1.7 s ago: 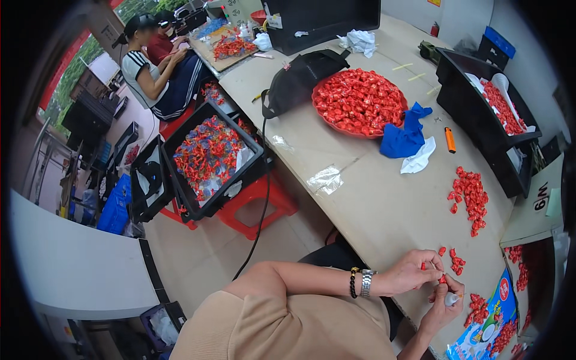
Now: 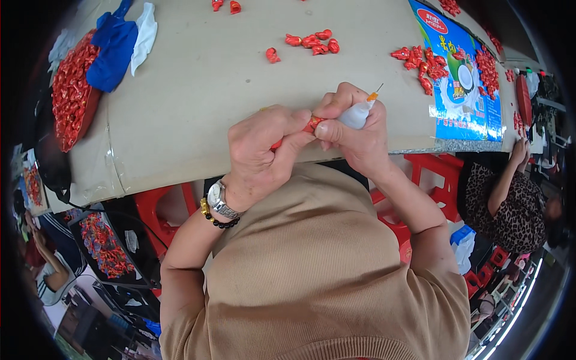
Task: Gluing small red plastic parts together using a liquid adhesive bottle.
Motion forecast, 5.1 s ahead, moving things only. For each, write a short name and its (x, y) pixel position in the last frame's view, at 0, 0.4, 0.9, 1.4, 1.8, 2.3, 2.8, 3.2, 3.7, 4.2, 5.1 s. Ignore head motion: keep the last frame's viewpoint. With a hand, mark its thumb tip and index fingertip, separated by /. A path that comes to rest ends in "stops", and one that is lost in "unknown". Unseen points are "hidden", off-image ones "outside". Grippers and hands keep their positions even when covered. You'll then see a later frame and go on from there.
white glue bottle with needle tip: (356, 114) (354, 107) (359, 121) (357, 135) (353, 130) (430, 84) (434, 91) (381, 94) (394, 102) (365, 122) (359, 121)
joined red plastic figure: (311, 124) (310, 118) (308, 114) (309, 126) (308, 120) (403, 71) stops
bunch of red plastic parts: (275, 144) (272, 132) (265, 130) (268, 137) (265, 131) (270, 136) (263, 140) (265, 144) (267, 143) (273, 149) (270, 151)
red plastic body part: hidden hidden hidden hidden hidden (280, 114) (283, 115) (278, 106) (283, 104) stops
left hand: (307, 130)/(304, 122) (303, 122)/(297, 113) (300, 120)/(294, 110) (305, 130)/(301, 118) (294, 123)/(290, 112) (260, 100)/(290, 88) (257, 94)/(281, 92) (256, 92)/(290, 82) (257, 91)/(286, 90) (257, 94)/(291, 96) (257, 99)/(288, 96)
right hand: (313, 126)/(328, 118) (314, 116)/(326, 114) (312, 124)/(322, 111) (310, 136)/(322, 127) (311, 129)/(318, 120) (408, 72)/(411, 72) (406, 82)/(415, 60) (365, 105)/(374, 76) (387, 115)/(410, 91) (364, 134)/(379, 114) (357, 133)/(370, 115)

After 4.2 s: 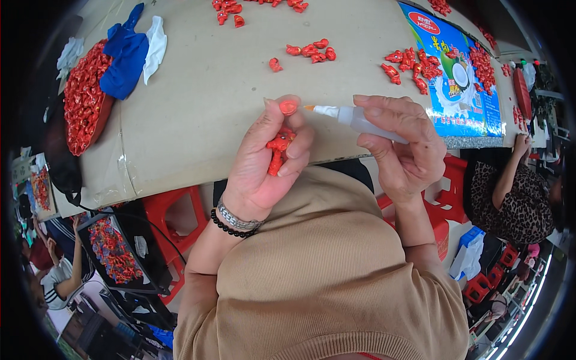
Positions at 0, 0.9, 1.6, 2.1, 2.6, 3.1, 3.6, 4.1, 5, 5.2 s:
white glue bottle with needle tip: (362, 120) (356, 119) (359, 118) (356, 118) (358, 119) (360, 107) (362, 110) (355, 112) (356, 114) (367, 101)
red plastic body part: (288, 107) (288, 108) (285, 107) (283, 107) (280, 104) (282, 107) (284, 110) (289, 113) (277, 108) (272, 106)
left hand: (263, 99)/(294, 101) (263, 104)/(291, 101) (266, 105)/(282, 93) (271, 109)/(277, 93) (265, 104)/(276, 94) (253, 101)/(291, 100) (258, 103)/(291, 106) (261, 108)/(291, 112) (256, 107)/(281, 95) (250, 109)/(278, 94)
right hand: (362, 131)/(373, 110) (356, 131)/(365, 112) (363, 129)/(369, 113) (349, 136)/(366, 112) (360, 129)/(370, 111) (363, 114)/(368, 93) (365, 119)/(370, 96) (357, 120)/(363, 98) (358, 123)/(363, 100) (365, 109)/(373, 84)

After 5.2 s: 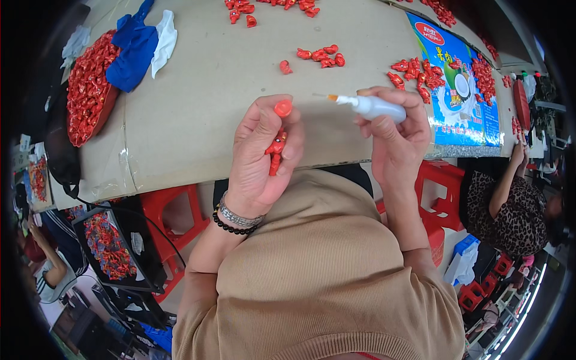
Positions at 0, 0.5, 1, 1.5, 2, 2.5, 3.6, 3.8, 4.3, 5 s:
white glue bottle with needle tip: (374, 108) (320, 49) (324, 78) (364, 113) (361, 130) (357, 148) (356, 111) (354, 116) (352, 120) (408, 84)
bunch of red plastic parts: (276, 150) (265, 156) (260, 157) (258, 139) (266, 141) (268, 142) (275, 137) (275, 140) (277, 139) (277, 146)
red plastic body part: (283, 108) (274, 117) (269, 116) (287, 121) (295, 124) (299, 126) (307, 124) (306, 126) (306, 126) (377, 75)
small red plastic head part: (285, 67) (285, 67) (305, 77) (317, 114) (313, 123) (311, 128) (319, 119) (318, 122) (318, 123) (386, 79)
left hand: (260, 109)/(288, 97) (248, 115)/(279, 111) (244, 113)/(274, 110) (289, 126)/(284, 112) (300, 130)/(292, 116) (303, 134)/(297, 121) (303, 125)/(303, 126) (304, 128)/(302, 129) (307, 127)/(305, 128) (270, 101)/(294, 107)
right hand: (371, 116)/(381, 92) (303, 67)/(310, 57) (310, 82)/(316, 74) (321, 125)/(325, 103) (316, 135)/(328, 120) (321, 136)/(321, 130) (318, 122)/(318, 111) (313, 124)/(321, 119) (312, 129)/(327, 123) (389, 82)/(394, 73)

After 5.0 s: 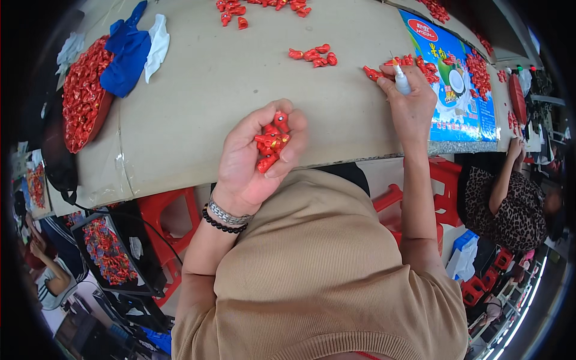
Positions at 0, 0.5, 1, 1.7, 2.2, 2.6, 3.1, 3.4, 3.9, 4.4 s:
white glue bottle with needle tip: (401, 81) (354, 105) (358, 117) (349, 120) (355, 117) (351, 118) (347, 125) (344, 126) (347, 122) (353, 118)
red plastic body part: (281, 121) (279, 110) (282, 111) (285, 115) (282, 112) (280, 114) (275, 114) (277, 113) (274, 112) (273, 110)
left hand: (263, 102)/(287, 108) (254, 101)/(290, 89) (263, 107)/(284, 108) (263, 110)/(287, 111) (263, 110)/(280, 107) (263, 113)/(277, 105) (260, 110)/(273, 98) (261, 110)/(274, 99) (259, 112)/(271, 99) (256, 107)/(276, 103)
right hand: (383, 80)/(387, 70) (340, 123)/(346, 90) (361, 129)/(368, 111) (358, 128)/(357, 116) (362, 125)/(361, 113) (360, 125)/(358, 114) (351, 132)/(352, 118) (348, 132)/(351, 120) (354, 128)/(354, 116) (349, 130)/(360, 112)

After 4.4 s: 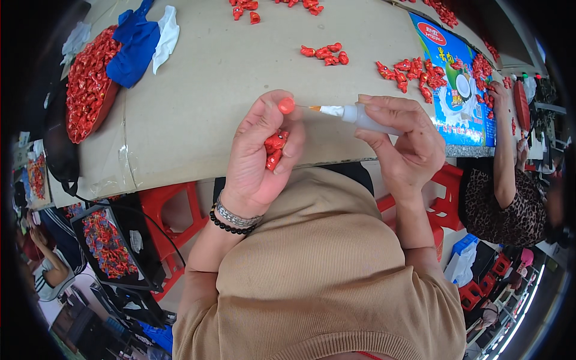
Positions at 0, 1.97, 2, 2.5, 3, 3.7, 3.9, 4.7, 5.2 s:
white glue bottle with needle tip: (365, 117) (361, 114) (361, 114) (357, 120) (382, 96) (309, 49) (335, 44) (367, 100) (357, 105)
bunch of red plastic parts: (275, 148) (279, 150) (279, 150) (277, 147) (276, 147) (271, 146) (271, 146) (286, 149) (288, 152)
red plastic body part: (286, 105) (291, 111) (291, 111) (285, 103) (284, 104) (282, 104) (283, 103) (302, 111) (306, 120)
small red plastic head part: (307, 51) (307, 51) (307, 51) (307, 51) (307, 51) (311, 52) (313, 52) (321, 107) (314, 114)
left hand: (269, 101)/(289, 99) (264, 102)/(293, 107) (264, 102)/(293, 108) (264, 100)/(289, 97) (264, 100)/(287, 97) (260, 100)/(284, 102) (259, 97)/(285, 99) (279, 100)/(298, 114) (291, 108)/(293, 125)
right hand: (361, 128)/(373, 111) (358, 125)/(366, 107) (358, 125)/(366, 107) (348, 134)/(363, 114) (371, 106)/(385, 71) (313, 57)/(317, 47) (314, 58)/(316, 48) (323, 103)/(324, 98) (314, 113)/(320, 108)

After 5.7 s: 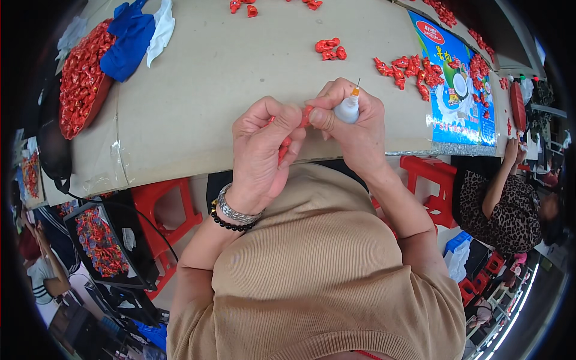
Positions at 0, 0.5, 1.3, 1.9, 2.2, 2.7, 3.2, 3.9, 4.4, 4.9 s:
white glue bottle with needle tip: (348, 108) (358, 119) (361, 138) (358, 137) (359, 134) (360, 132) (358, 126) (417, 51) (432, 73) (393, 95)
bunch of red plastic parts: (284, 147) (288, 145) (272, 140) (274, 142) (272, 140) (268, 137) (268, 135) (271, 133) (288, 136) (284, 140)
red plastic body part: (301, 118) (305, 115) (309, 119) (308, 121) (307, 120) (302, 119) (301, 115) (393, 48) (389, 56) hidden
small red plastic head part: (308, 112) (316, 110) (321, 122) (320, 123) (320, 122) (319, 119) (317, 116) (402, 47) (401, 63) hidden
red plastic body part: hidden hidden hidden hidden hidden hidden hidden (280, 112) (302, 111) (297, 100)
left hand: (288, 102)/(288, 122) (294, 105)/(298, 116) (307, 125)/(305, 108) (309, 124)/(306, 112) (310, 123)/(304, 110) (308, 122)/(300, 105) (305, 120)/(298, 103) (253, 86)/(291, 92) (293, 102)/(303, 96) (271, 88)/(295, 102)
right hand: (305, 112)/(321, 114) (312, 115)/(323, 103) (317, 128)/(324, 119) (315, 131)/(324, 120) (315, 129)/(322, 117) (315, 129)/(322, 113) (310, 126)/(321, 112) (404, 51)/(412, 48) (411, 68)/(417, 63) (380, 104)/(387, 80)

